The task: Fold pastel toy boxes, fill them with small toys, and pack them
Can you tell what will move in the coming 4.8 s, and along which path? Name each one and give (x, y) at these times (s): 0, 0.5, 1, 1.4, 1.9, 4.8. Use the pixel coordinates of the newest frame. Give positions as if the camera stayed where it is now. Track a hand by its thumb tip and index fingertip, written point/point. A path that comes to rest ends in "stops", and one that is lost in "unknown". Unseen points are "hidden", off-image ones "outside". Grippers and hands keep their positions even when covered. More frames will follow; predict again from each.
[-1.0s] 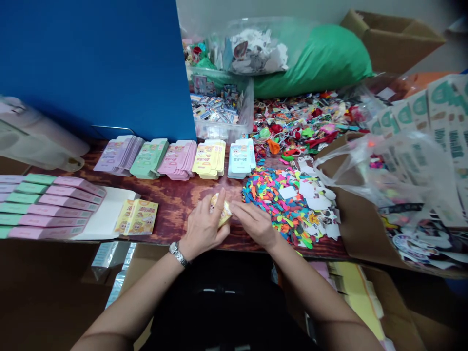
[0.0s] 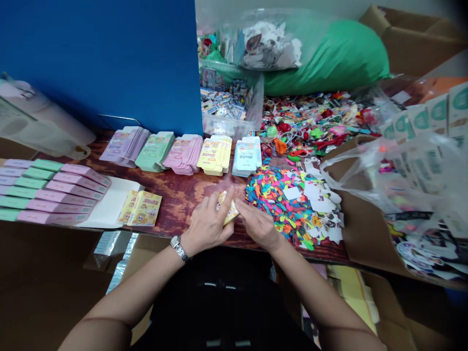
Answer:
left hand: (229, 220)/(232, 189) (228, 217)/(231, 188) (226, 213)/(231, 189) (228, 212)/(231, 185) (238, 228)/(212, 179) unknown
right hand: (241, 218)/(231, 206) (240, 214)/(234, 204) (237, 213)/(230, 202) (233, 216)/(232, 198) (248, 202)/(243, 198) (221, 74)/(233, 41)

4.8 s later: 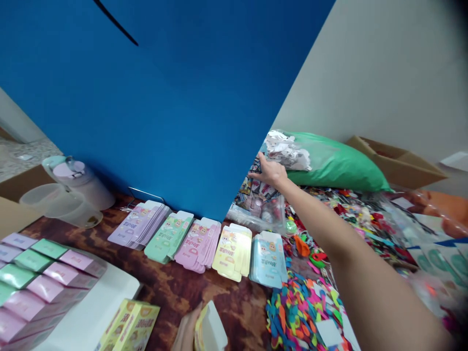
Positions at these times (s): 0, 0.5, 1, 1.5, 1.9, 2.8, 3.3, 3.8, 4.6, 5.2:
yellow toy box: hidden (209, 335) outside outside outside outside outside outside outside outside
bunch of blue picture cards: hidden (278, 185) outside (232, 349) outside outside stops
white paper sticker: (329, 332) (329, 332) (329, 332) (329, 332) (329, 332) (329, 332) (329, 332) (329, 332) (329, 332) (302, 339)
right hand: (249, 174)/(261, 154) (286, 175)/(303, 171) (273, 314)/(279, 273) (235, 324)/(253, 291) (252, 333)/(253, 305) outside/(261, 348) outside/(294, 339) outside outside/(344, 335) (312, 338)/(311, 336)

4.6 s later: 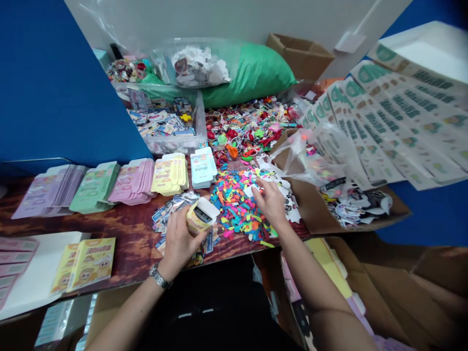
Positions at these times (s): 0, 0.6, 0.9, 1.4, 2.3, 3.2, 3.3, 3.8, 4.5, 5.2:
yellow toy box: (200, 217) (209, 217) (208, 213) (206, 207) (206, 203) (206, 203) (205, 202) (194, 207) (190, 215) (192, 218)
small picture card: (203, 214) (210, 214) (209, 210) (207, 205) (207, 200) (207, 199) (207, 198) hidden hidden hidden
white paper sticker: (250, 191) (234, 202) (236, 195) (232, 192) hidden hidden hidden hidden hidden hidden
small keychain toy: hidden hidden hidden hidden hidden (224, 149) (222, 148) (193, 191) hidden hidden
left hand: (209, 227)/(193, 206) (212, 227)/(199, 204) (213, 224)/(199, 202) (204, 218)/(194, 198) (212, 214)/(196, 193) (212, 214)/(196, 192) (212, 212)/(197, 192) (204, 212)/(186, 194) (202, 226)/(177, 197) (203, 228)/(183, 204)
right hand: (251, 192)/(252, 183) (239, 197)/(239, 198) (242, 191)/(243, 195) (238, 191)/(239, 195) (224, 179)/(220, 174) (230, 147)/(228, 146) (228, 145)/(227, 143) (195, 194)/(194, 189) (199, 215)/(187, 207) (199, 208)/(195, 206)

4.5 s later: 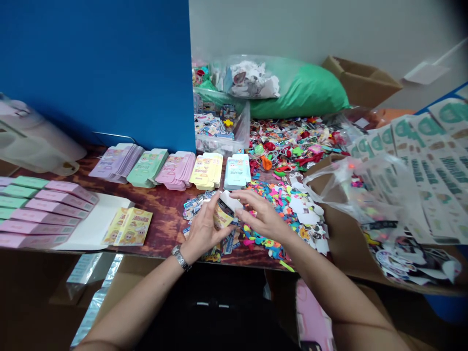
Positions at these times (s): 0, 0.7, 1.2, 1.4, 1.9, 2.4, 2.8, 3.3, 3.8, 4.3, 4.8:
yellow toy box: (225, 212) (227, 215) (226, 218) (225, 217) (218, 218) (162, 221) (150, 224) (145, 232) stops
yellow toy box: (205, 171) (205, 171) (205, 171) (205, 171) (205, 171) (205, 171) (205, 171) (204, 171) (212, 195) (221, 208) (217, 209)
left hand: (232, 225)/(218, 192) (233, 227)/(223, 200) (232, 227)/(222, 201) (232, 226)/(220, 196) (223, 225)/(209, 194) (176, 229)/(154, 202) (161, 226)/(140, 204) (199, 212)/(186, 187) (223, 204)/(201, 180) (223, 219)/(219, 200) (222, 219)/(207, 190)
right hand: (237, 214)/(227, 203) (238, 207)/(232, 205) (234, 210)/(230, 206) (232, 212)/(226, 207) (227, 225)/(223, 205) (214, 187)/(212, 165) (207, 179)/(205, 155) (208, 166)/(204, 150) (218, 195)/(216, 183) (235, 206)/(228, 194) (227, 212)/(218, 203)

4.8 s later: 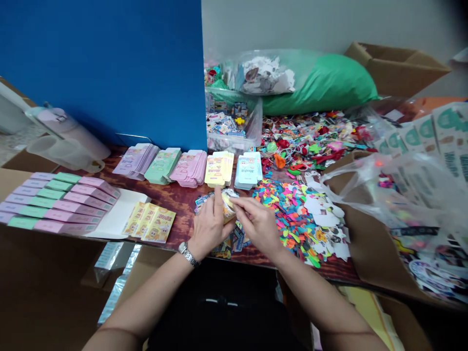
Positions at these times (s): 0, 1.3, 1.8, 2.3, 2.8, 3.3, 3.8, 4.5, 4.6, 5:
yellow toy box: (227, 206) (207, 204) (227, 214) (237, 214) (239, 216) (245, 217) (261, 216) (256, 211) stops
small picture card: hidden (228, 224) (236, 208) (238, 213) (240, 214) (246, 217) hidden hidden hidden hidden
white paper sticker: hidden hidden hidden (312, 204) (318, 196) (298, 216) (266, 213) hidden hidden hidden
left hand: (233, 216)/(218, 187) (220, 219)/(202, 191) (232, 224)/(224, 201) (238, 226)/(230, 200) (241, 227)/(232, 201) (245, 229)/(238, 204) (252, 226)/(255, 202) (252, 224)/(249, 197) stops
right hand: (237, 209)/(228, 200) (231, 230)/(231, 227) (242, 214)/(235, 211) (308, 208)/(316, 198) (317, 196)/(313, 195) (295, 214)/(296, 216) (267, 215)/(267, 217) (277, 170)/(273, 168) (272, 168)/(270, 165) (269, 167)/(270, 160)

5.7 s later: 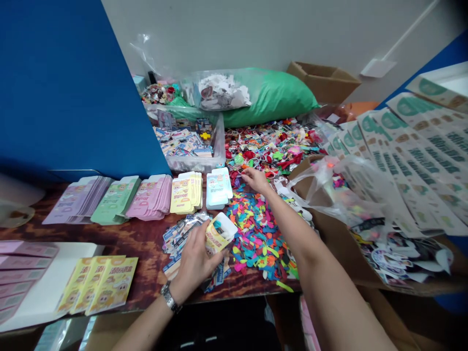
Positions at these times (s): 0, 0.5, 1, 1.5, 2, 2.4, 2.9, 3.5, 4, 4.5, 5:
yellow toy box: (219, 234) (211, 233) (204, 243) (204, 255) (204, 262) (202, 259) (184, 266) (120, 278) (120, 292) stops
yellow toy box: (184, 193) (184, 193) (184, 193) (184, 193) (184, 193) (184, 193) (184, 193) (184, 193) (173, 213) (191, 244) (193, 252)
purple keychain toy: (240, 184) (225, 224) (212, 254) (204, 243) hidden hidden hidden hidden hidden hidden hidden
left hand: (222, 247)/(211, 221) (219, 243)/(204, 219) (211, 254)/(197, 226) (215, 261)/(193, 228) (214, 268)/(203, 243) (211, 265)/(191, 233) (194, 270)/(174, 239) (140, 280)/(119, 259) (187, 241)/(142, 213) (198, 255)/(175, 228) (201, 262)/(180, 236)
right hand: (241, 175)/(241, 175) (222, 215)/(221, 211) (209, 263)/(204, 239) (214, 251)/(213, 250) (216, 254)/(207, 240) (212, 252)/(204, 248) (197, 269)/(183, 253) (184, 205)/(181, 179) (183, 201)/(176, 193) (202, 255)/(195, 246) (200, 250)/(194, 246)

